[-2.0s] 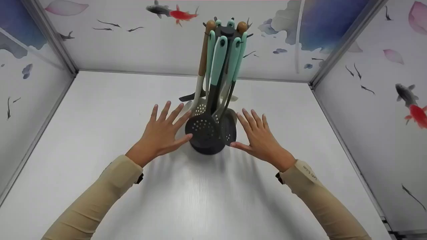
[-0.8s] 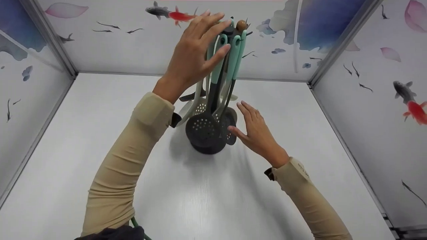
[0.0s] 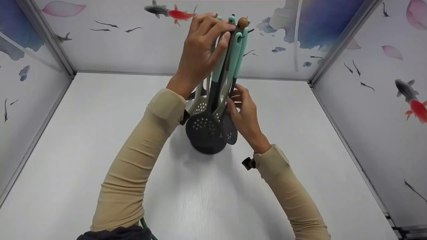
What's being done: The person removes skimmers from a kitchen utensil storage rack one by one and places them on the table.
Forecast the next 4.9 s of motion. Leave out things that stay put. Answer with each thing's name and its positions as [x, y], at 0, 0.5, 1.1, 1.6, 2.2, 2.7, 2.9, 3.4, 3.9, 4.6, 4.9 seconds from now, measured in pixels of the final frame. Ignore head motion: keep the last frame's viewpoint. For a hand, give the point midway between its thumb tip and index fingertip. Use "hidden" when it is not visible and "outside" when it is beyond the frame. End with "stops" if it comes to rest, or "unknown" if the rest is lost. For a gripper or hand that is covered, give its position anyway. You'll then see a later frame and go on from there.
black skimmer with teal handle: [232, 92] [235, 93] [240, 93] [250, 94] [256, 108] [251, 126] [249, 128] [245, 132] [246, 134] [245, 133] [247, 142]
right hand: [233, 93] [236, 95] [240, 95] [250, 95] [257, 110] [254, 123] [253, 126] [247, 134] [243, 138] [245, 130] [246, 109]

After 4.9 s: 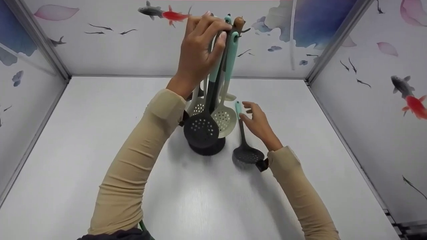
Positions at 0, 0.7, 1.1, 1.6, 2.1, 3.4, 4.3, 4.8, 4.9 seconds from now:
cream skimmer with teal handle: [225, 88] [227, 91] [233, 93] [234, 92] [234, 91] [267, 97] [275, 120] [268, 127] [267, 128]
right hand: [243, 110] [229, 101] [234, 104] [236, 104] [237, 104] [268, 109] [277, 124] [270, 131] [269, 132]

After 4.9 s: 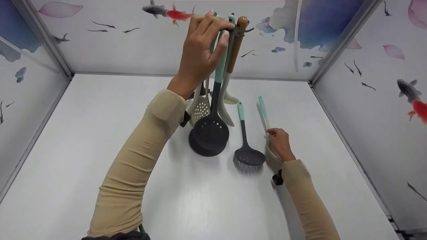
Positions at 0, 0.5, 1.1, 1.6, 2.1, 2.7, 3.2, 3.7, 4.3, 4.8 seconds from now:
cream skimmer with teal handle: [269, 131] [264, 132] [264, 138] stops
white skimmer with wooden handle: [228, 76] [228, 76] [228, 76] [228, 76] [228, 76] [238, 79] [244, 77] [257, 86] [287, 108] [289, 128]
right hand: [271, 134] [266, 136] [264, 126] [239, 104] [229, 95] [238, 100] [244, 99] [260, 106] [290, 118] [294, 133]

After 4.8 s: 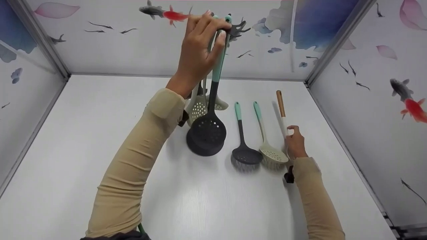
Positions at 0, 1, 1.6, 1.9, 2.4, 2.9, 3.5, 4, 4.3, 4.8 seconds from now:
white skimmer with wooden handle: [286, 127] [285, 132] [283, 133] stops
black skimmer with teal handle: [213, 92] [213, 92] [213, 92] [213, 92] [213, 92] [213, 92] [217, 93] [237, 91] [253, 93] [283, 106]
right hand: [291, 132] [284, 138] [284, 139] [282, 135] [256, 110] [218, 106] [219, 110] [237, 106] [255, 104] [287, 112]

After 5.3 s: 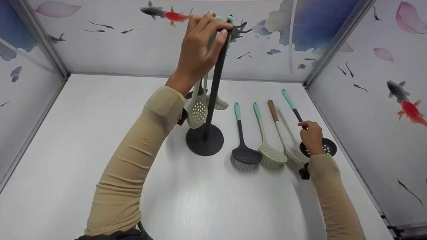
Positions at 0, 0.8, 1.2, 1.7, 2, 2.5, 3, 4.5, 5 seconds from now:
black skimmer with teal handle: [302, 122] [305, 133] [304, 133] [309, 141] stops
left hand: [231, 33] [230, 33] [230, 32] [231, 32] [231, 33] [230, 32] [232, 34] [214, 85] [217, 90]
right hand: [304, 127] [305, 138] [303, 142] [295, 122] [275, 93] [236, 30] [236, 33] [240, 33] [240, 33]

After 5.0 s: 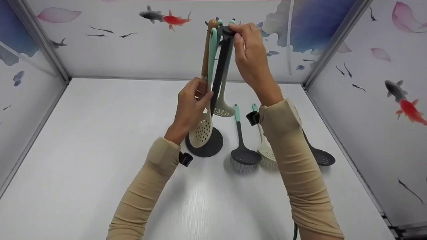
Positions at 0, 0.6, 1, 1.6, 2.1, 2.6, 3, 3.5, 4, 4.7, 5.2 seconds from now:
cream skimmer with teal handle: [209, 90] [204, 89] [192, 94] [172, 114] [170, 118] [168, 127] [168, 128] [169, 109] stops
left hand: [214, 91] [210, 90] [197, 95] [176, 109] [175, 117] [176, 130] [178, 129] [191, 93] [211, 77] [210, 77] [204, 73]

